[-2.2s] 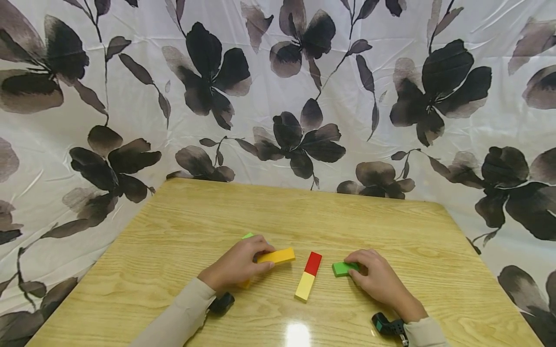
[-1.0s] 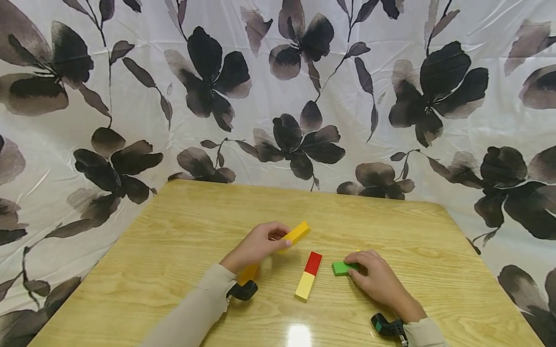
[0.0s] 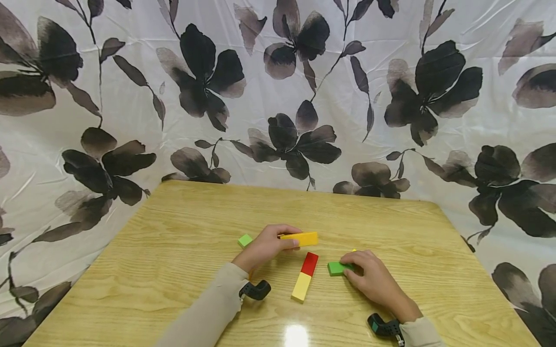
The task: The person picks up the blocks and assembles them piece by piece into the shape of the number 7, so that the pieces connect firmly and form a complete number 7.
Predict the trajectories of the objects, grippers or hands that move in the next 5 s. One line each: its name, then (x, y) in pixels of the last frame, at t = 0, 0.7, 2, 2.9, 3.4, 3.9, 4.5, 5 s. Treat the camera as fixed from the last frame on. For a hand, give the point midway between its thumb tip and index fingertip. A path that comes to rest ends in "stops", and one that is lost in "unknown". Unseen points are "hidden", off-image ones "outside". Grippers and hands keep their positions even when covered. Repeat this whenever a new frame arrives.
long orange block: (300, 239) (307, 238) (310, 234) (310, 232) (311, 232) (313, 232) stops
left hand: (293, 236) (299, 234) (303, 232) (301, 229) (303, 229) (306, 229) (308, 228) (310, 230)

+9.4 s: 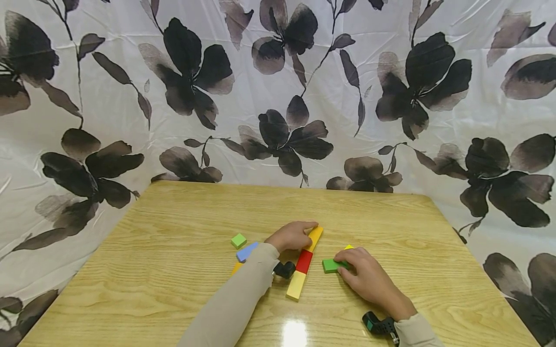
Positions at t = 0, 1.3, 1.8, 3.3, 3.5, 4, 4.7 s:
green rectangular block: (335, 265) (335, 265) (335, 265) (335, 258) (333, 256) (332, 250) (334, 241)
left hand: (305, 231) (306, 230) (305, 229) (279, 236) (272, 234) (259, 231) (243, 227)
right hand: (326, 263) (327, 263) (325, 262) (325, 257) (324, 255) (323, 250) (324, 240)

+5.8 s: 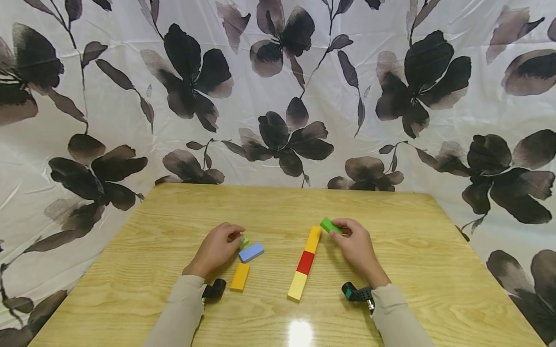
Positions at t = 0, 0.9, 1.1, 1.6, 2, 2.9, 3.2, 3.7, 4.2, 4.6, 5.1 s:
green rectangular block: (331, 227) (331, 225) (328, 224) (329, 222) (327, 220) (326, 214) (326, 214) (325, 216) stops
right hand: (322, 226) (321, 222) (319, 220) (319, 216) (317, 215) (317, 208) (317, 208) (319, 209) stops

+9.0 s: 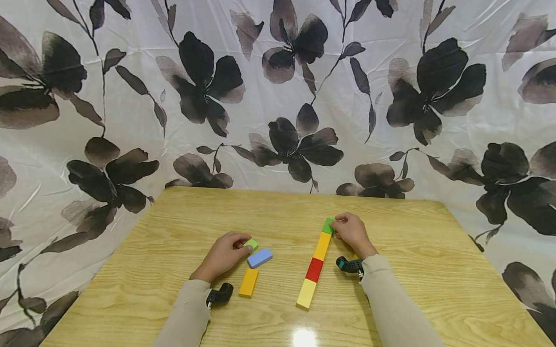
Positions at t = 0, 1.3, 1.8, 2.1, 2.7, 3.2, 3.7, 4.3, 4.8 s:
small bright yellow block: (356, 257) (356, 257) (356, 257) (356, 257) (361, 259) (362, 258) (362, 258) (364, 256) (365, 251)
right hand: (324, 220) (352, 231) (356, 242) (355, 246) (350, 252) (350, 254) (350, 255) (351, 252) (353, 246)

